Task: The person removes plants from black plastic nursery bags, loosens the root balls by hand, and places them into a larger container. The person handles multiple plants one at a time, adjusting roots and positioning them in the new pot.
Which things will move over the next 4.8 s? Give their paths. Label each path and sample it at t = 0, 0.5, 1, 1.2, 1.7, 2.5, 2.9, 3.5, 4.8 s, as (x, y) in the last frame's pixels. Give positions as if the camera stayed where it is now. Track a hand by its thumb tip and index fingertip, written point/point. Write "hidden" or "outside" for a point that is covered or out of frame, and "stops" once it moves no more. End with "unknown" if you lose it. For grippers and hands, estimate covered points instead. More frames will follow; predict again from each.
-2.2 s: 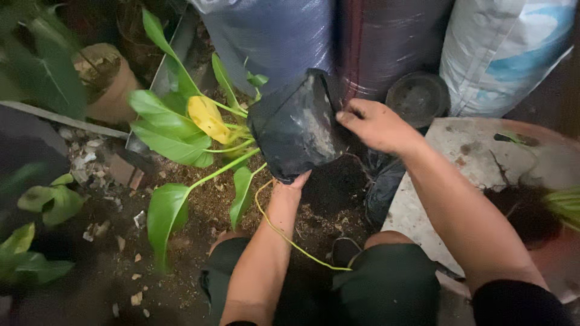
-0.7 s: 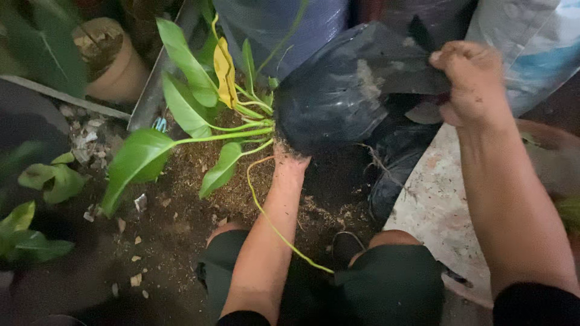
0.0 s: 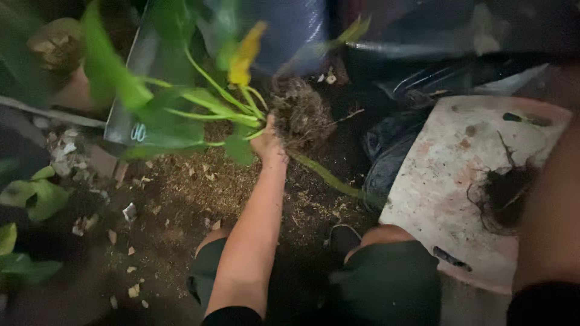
black plastic nursery bag: (453, 36) (501, 62) (426, 42) (421, 34) (426, 45) stops
large green leafy plant with root ball: (240, 113) (258, 110) (267, 113) (273, 114) (287, 121) (287, 132) (288, 130) (280, 133) (289, 130)
yellow leaf: (246, 53) (265, 72) (273, 72) (279, 73) (291, 75) (277, 90) (308, 22) (543, 100) hidden
small green plant offshoot: hidden hidden hidden hidden hidden (236, 127) (227, 130) (215, 137) (228, 131)
left hand: (270, 116)/(265, 119) (283, 120)/(266, 118) (292, 129)/(265, 125) (296, 135)/(271, 126) (305, 148)/(272, 131) (314, 143)/(299, 134) (283, 146)/(289, 143) (300, 143)/(280, 141) (313, 152)/(273, 138)
right hand: (558, 15)/(563, 25) outside (420, 71)/(425, 68) (411, 68)/(425, 54) (328, 116)/(320, 99) (299, 131)/(295, 126) (320, 103)/(321, 103) (472, 128)/(471, 130) (315, 147)/(312, 119)

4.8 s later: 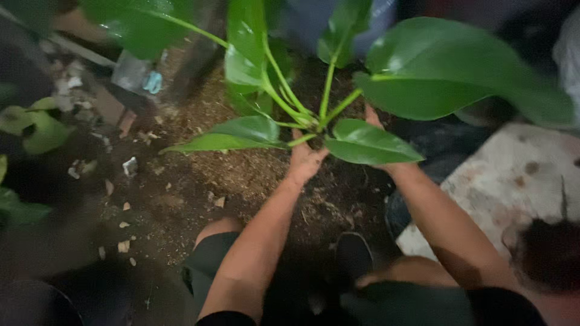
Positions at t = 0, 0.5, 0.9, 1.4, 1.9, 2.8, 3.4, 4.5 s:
large green leafy plant with root ball: (315, 113) (318, 116) (319, 112) (302, 97) (307, 75) (348, 13) (349, 14) (350, 18)
small green plant offshoot: (249, 100) (248, 107) (248, 110) (218, 72) (226, 49) hidden hidden hidden
left hand: (336, 143)/(296, 117) (336, 137)/(308, 120) (333, 133)/(320, 116) (317, 123)/(298, 106) (320, 105)/(304, 86) (374, 56)/(330, 25) (378, 54)/(333, 18) (377, 69)/(341, 26)
right hand: (341, 139)/(345, 107) (352, 139)/(361, 103) (348, 132)/(350, 117) (349, 144)/(349, 124) (376, 110)/(368, 111) (413, 87)/(431, 54) (397, 80)/(429, 37) (412, 84)/(435, 41)

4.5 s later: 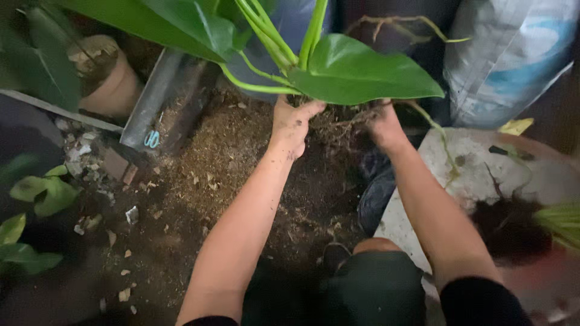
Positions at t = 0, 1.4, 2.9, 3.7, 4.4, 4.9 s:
large green leafy plant with root ball: (299, 72) (329, 53) (389, 86) (370, 94) (366, 99) (360, 102)
small green plant offshoot: hidden (258, 39) (351, 30) (293, 69) (279, 139) (270, 113)
left hand: (322, 103)/(294, 78) (345, 87)/(311, 78) (336, 123)/(325, 113) (343, 119)/(346, 113) (343, 121)/(336, 114) (334, 131)/(335, 122)
right hand: (358, 112)/(368, 80) (409, 167)/(453, 152) (382, 113)/(370, 99) (367, 125)/(360, 114) (366, 130)/(361, 118) (360, 130)/(355, 119)

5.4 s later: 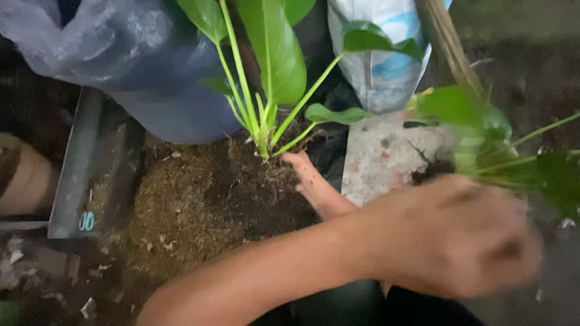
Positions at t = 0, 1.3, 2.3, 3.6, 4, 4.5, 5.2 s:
large green leafy plant with root ball: (266, 131) (248, 155) (223, 120) (218, 114) (211, 115) (222, 128) (222, 161)
left hand: (500, 237)/(518, 227) (273, 166)/(249, 157) (249, 128)/(224, 117) (245, 129)/(221, 107) (244, 133)/(204, 105) (247, 140)/(214, 123) (245, 171)/(222, 161)
right hand: (280, 161)/(272, 158) (281, 144)/(281, 130) (283, 131)/(265, 128) (293, 141)/(288, 123) (282, 130)/(280, 110) (292, 128)/(291, 108) (307, 180)/(293, 156)

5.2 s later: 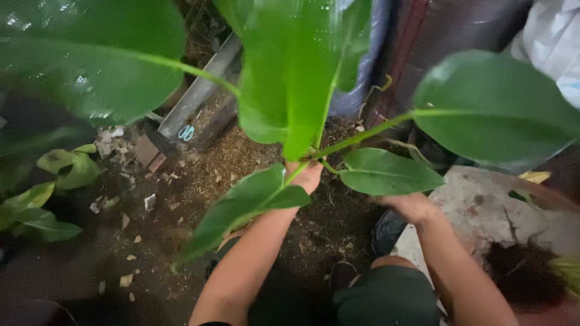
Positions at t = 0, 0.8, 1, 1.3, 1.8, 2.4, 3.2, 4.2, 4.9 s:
large green leafy plant with root ball: (308, 140) (311, 127) (313, 121) (318, 116) (330, 109) (335, 93) (386, 76) (402, 79) (436, 86)
left hand: (322, 158)/(308, 140) (334, 149)/(301, 118) (331, 143)/(301, 114) (335, 138)/(308, 114) (355, 138)/(335, 112) (358, 115)/(328, 93) (297, 113)/(278, 109) (325, 134)/(331, 134) (356, 145)/(351, 157)
right hand: (379, 195)/(373, 167) (373, 97)/(386, 90) (380, 100)/(382, 93) (374, 125)/(405, 79) (358, 101)/(361, 83) (392, 124)/(368, 114) (391, 135)/(396, 105) (414, 115)/(400, 110) (449, 122)/(434, 113)

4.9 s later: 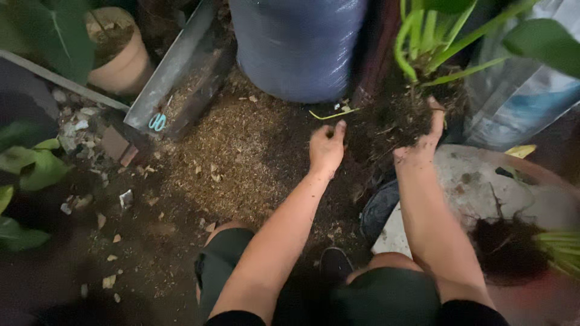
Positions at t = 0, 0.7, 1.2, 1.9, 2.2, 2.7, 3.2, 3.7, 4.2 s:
large green leafy plant with root ball: (424, 59) (359, 73) (335, 93) (338, 114) (337, 118) (353, 120) (342, 119) (382, 109) (376, 50)
left hand: (342, 127)/(337, 139) (347, 108)/(313, 103) (351, 128)/(314, 97) (338, 153)/(335, 132) (340, 150)/(327, 116) (357, 156)/(339, 116) (344, 154)/(332, 105) (373, 144)/(360, 95) (369, 93)/(337, 43)
right hand: (438, 99)/(422, 89) (378, 111)/(380, 98) (364, 120)/(358, 118) (348, 109)/(344, 90) (355, 103)/(351, 85) (368, 92)/(354, 92) (366, 101)/(365, 78) (396, 90)/(388, 92) (473, 69)/(453, 51)

